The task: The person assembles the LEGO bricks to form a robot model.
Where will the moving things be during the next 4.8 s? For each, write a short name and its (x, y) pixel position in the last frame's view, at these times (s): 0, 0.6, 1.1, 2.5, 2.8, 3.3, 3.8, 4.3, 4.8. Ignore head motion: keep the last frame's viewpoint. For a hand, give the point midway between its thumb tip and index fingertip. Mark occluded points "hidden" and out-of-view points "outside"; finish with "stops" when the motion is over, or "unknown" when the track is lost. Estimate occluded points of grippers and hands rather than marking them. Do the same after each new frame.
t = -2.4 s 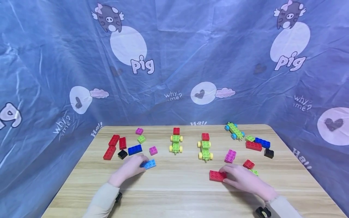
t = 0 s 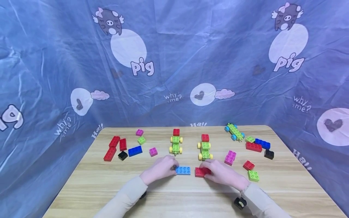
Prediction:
long red brick: (203, 172) (200, 169) (198, 167) (194, 166) stops
right hand: (206, 175) (202, 172) (201, 170) (196, 169) stops

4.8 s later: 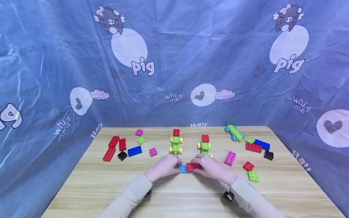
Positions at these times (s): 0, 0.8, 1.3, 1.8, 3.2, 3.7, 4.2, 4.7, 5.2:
long red brick: (109, 154) (109, 154) (109, 154) (109, 154) (110, 152) (111, 153) (124, 146) (141, 149) (154, 156)
left hand: (184, 171) (184, 172) (181, 172) (167, 158) (111, 154) (111, 153) (126, 147) (144, 150) (158, 156)

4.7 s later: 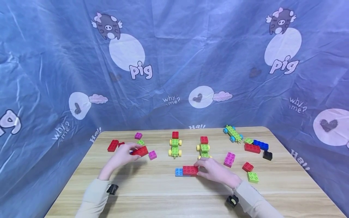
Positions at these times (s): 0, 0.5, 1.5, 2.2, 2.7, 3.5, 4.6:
long red brick: (140, 152) (153, 158) (172, 169) (174, 170) stops
left hand: (143, 153) (157, 159) (178, 171) (179, 172) (180, 172) stops

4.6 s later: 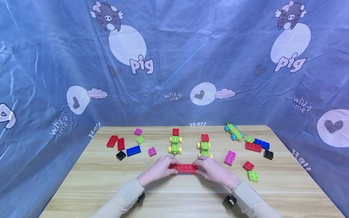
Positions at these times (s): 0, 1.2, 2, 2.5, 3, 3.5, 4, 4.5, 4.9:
light blue flat brick: (183, 174) (182, 174) (183, 174) (183, 174) (184, 175) (184, 175) (185, 175) (188, 173) (190, 167)
long red brick: (190, 168) (190, 169) (191, 169) (191, 170) (192, 170) (192, 170) (194, 170) (196, 168) (198, 161)
long red brick: (176, 168) (175, 169) (176, 169) (176, 169) (177, 170) (177, 169) (178, 169) (180, 168) (182, 161)
left hand: (183, 170) (181, 170) (181, 171) (178, 172) (175, 172) (175, 172) (177, 172) (179, 169) (180, 163)
right hand: (198, 170) (198, 171) (197, 172) (195, 172) (195, 172) (194, 172) (197, 172) (199, 170) (201, 163)

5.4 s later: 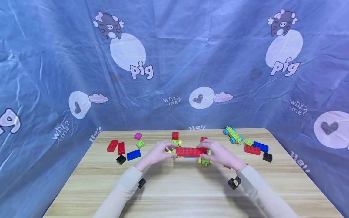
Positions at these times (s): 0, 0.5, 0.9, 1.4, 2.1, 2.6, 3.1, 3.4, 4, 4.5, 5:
light blue flat brick: (190, 157) (190, 147) (191, 145) (192, 143) stops
long red brick: (199, 152) (199, 142) (199, 141) (200, 139) stops
long red brick: (183, 152) (184, 141) (185, 139) stops
green brick car with yellow wheels and red top: (175, 144) (175, 144) (175, 144) (175, 148) (176, 152) (179, 154) (179, 154) (180, 153) (180, 154) stops
left hand: (181, 152) (179, 140) (175, 136) (177, 137) (178, 142) (180, 143) (181, 141) (182, 139) (182, 140) (183, 140) (185, 138)
right hand: (202, 153) (200, 142) (201, 140) (202, 139) (201, 138) (201, 139) (201, 139) (201, 139) (201, 139) (204, 139) (206, 138)

